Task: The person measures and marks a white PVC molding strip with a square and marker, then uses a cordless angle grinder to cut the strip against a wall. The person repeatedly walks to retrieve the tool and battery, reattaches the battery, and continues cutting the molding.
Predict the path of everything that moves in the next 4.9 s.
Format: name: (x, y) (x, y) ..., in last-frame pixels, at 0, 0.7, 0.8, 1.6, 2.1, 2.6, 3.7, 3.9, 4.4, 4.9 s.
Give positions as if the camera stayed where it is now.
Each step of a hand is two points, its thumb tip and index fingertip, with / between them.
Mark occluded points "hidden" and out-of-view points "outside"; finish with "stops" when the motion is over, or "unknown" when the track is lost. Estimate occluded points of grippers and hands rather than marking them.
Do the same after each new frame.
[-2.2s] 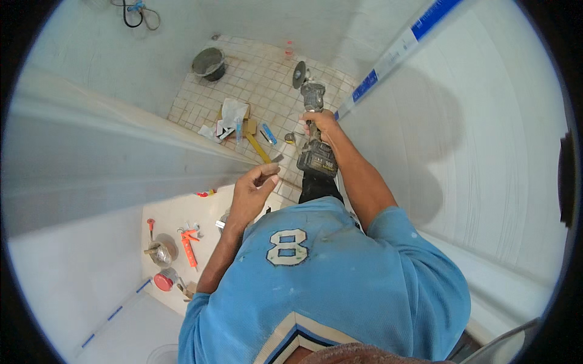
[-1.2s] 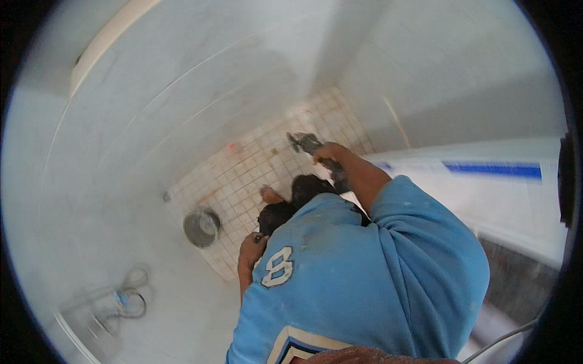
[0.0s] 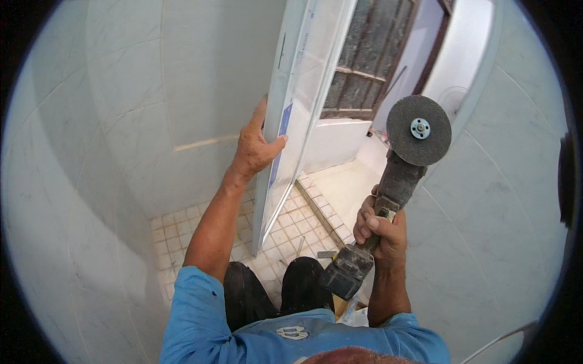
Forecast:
cordless angle grinder: (399, 180) (401, 195) (399, 195) (393, 187) (400, 185) (401, 186) (403, 184) stops
worn black battery pack: (342, 280) (348, 255) (349, 254) (345, 245) (348, 245) (349, 247) (353, 245) stops
white PVC door with blue tape: (296, 105) (348, 108) (351, 110) (355, 104) (358, 100) (358, 99) hidden hidden hidden (361, 95)
left hand: (280, 137)/(268, 95) (355, 174)/(348, 131) (356, 184)/(352, 141) (381, 204)/(351, 141) (386, 200)/(356, 140) (387, 197)/(357, 141) unknown
right hand: (371, 219)/(373, 190) (366, 207)/(391, 192) (365, 206)/(390, 191) (365, 199)/(387, 186) (370, 195)/(391, 184) (371, 195)/(392, 183) (373, 193)/(396, 181) stops

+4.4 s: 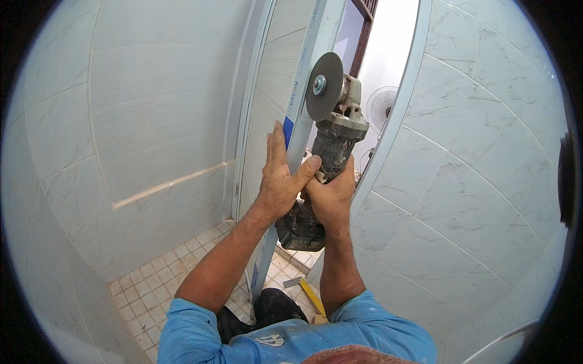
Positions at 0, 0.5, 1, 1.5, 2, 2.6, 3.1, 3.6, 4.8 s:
cordless angle grinder: (332, 150) (335, 146) (333, 146) (334, 144) (333, 143) (333, 140) (332, 137) (333, 132) (402, 187)
worn black battery pack: (301, 234) (303, 233) (302, 233) (302, 234) (302, 233) (304, 233) (303, 230) (301, 228) (322, 255)
white PVC door with blue tape: hidden (279, 97) (278, 97) (278, 97) (278, 97) (277, 95) (277, 94) (275, 93) (235, 216)
right hand: (304, 167)/(325, 152) (305, 164)/(326, 150) (305, 163)/(326, 150) (305, 161)/(324, 150) (305, 160)/(323, 151) (306, 158)/(327, 150) (305, 155)/(324, 146) (303, 152)/(325, 143) (364, 203)/(368, 201)

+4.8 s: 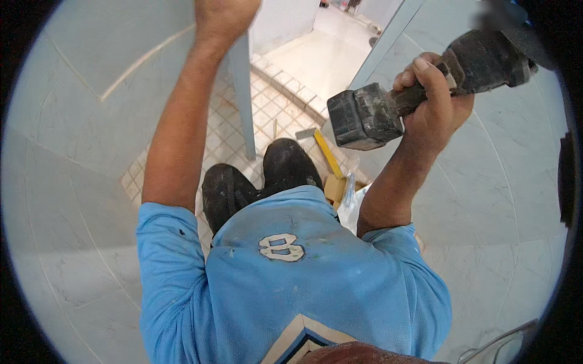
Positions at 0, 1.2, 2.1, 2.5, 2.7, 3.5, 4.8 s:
cordless angle grinder: (478, 66) (343, 39) outside outside outside outside outside
worn black battery pack: (355, 120) (310, 47) outside outside outside outside outside
white PVC door with blue tape: (237, 68) (135, 12) hidden hidden hidden hidden hidden
left hand: outside (148, 107)/(140, 133) outside/(309, 9) outside outside outside outside
right hand: (423, 63)/(427, 63) (335, 16)/(332, 23) outside outside outside outside outside

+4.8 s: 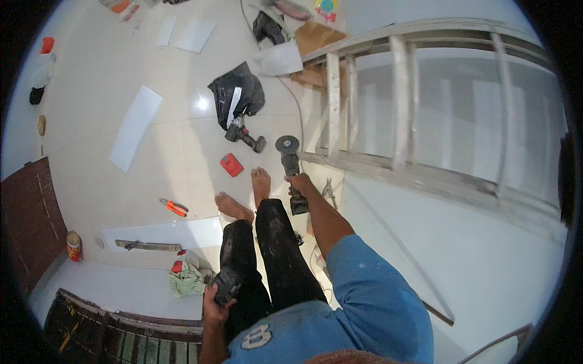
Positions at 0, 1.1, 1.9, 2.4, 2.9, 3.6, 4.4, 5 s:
cordless angle grinder: (291, 165) (283, 155) (242, 133) (242, 133) hidden hidden hidden hidden
worn black battery pack: (226, 285) (224, 269) (212, 147) (211, 144) hidden hidden hidden hidden
left hand: (214, 284)/(218, 279) (213, 269)/(214, 266) (173, 173)/(176, 174) (167, 246)/(176, 252) (75, 185)/(91, 192) (31, 85)/(35, 88) unknown
right hand: (285, 178)/(291, 182) (281, 174)/(292, 170) (217, 162)/(223, 146) (224, 171)/(234, 165) (130, 90)/(136, 107) (102, 12)/(106, 13) outside unknown

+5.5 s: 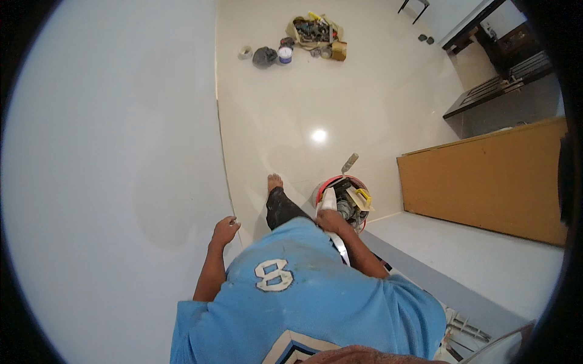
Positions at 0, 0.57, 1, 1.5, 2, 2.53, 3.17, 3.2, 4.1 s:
black battery pack with red button: (286, 45) (286, 45) (286, 45) (284, 49) (288, 46) (282, 32) (284, 13) (285, 13) (324, 128)
left hand: (239, 227)/(235, 220) (224, 125)/(224, 129) (239, 76)/(239, 83) (261, 88)/(262, 94) (263, 83)/(263, 91) (268, 56)/(261, 61) (281, 19)/(281, 26) (282, 19)/(283, 27) (349, 121)/(336, 147)
right hand: (315, 220)/(321, 221) (309, 102)/(313, 102) (304, 65)/(306, 68) (282, 55)/(297, 58) (288, 57)/(297, 56) (285, 43)/(285, 47) (289, 27)/(274, 32) (290, 28)/(275, 32) (296, 167)/(287, 165)

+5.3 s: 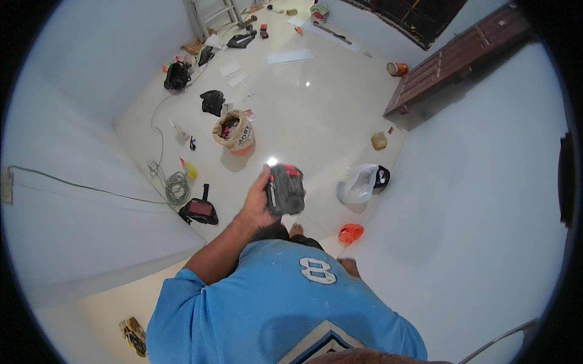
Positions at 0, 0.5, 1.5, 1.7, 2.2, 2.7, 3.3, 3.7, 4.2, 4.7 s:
cordless angle grinder: (248, 21) (248, 21) (248, 21) (248, 21) (248, 21) (256, 23) outside outside outside (262, 10)
black battery pack with red button: (285, 189) (308, 69) outside outside outside (286, 2) (261, 2) (264, 2) outside (278, 12)
left hand: (264, 164)/(295, 170) (292, 56)/(311, 60) outside outside outside/(283, 1) (280, 5)/(284, 7) (254, 4)/(256, 5) (257, 5)/(259, 6) (261, 4)/(262, 3) (273, 28)/(280, 32)
right hand: (338, 262)/(339, 265) (363, 137)/(365, 141) (328, 5)/(331, 6) (308, 11)/(311, 11) (259, 23)/(257, 23) (263, 24)/(261, 25) outside outside outside (267, 14)/(267, 14)

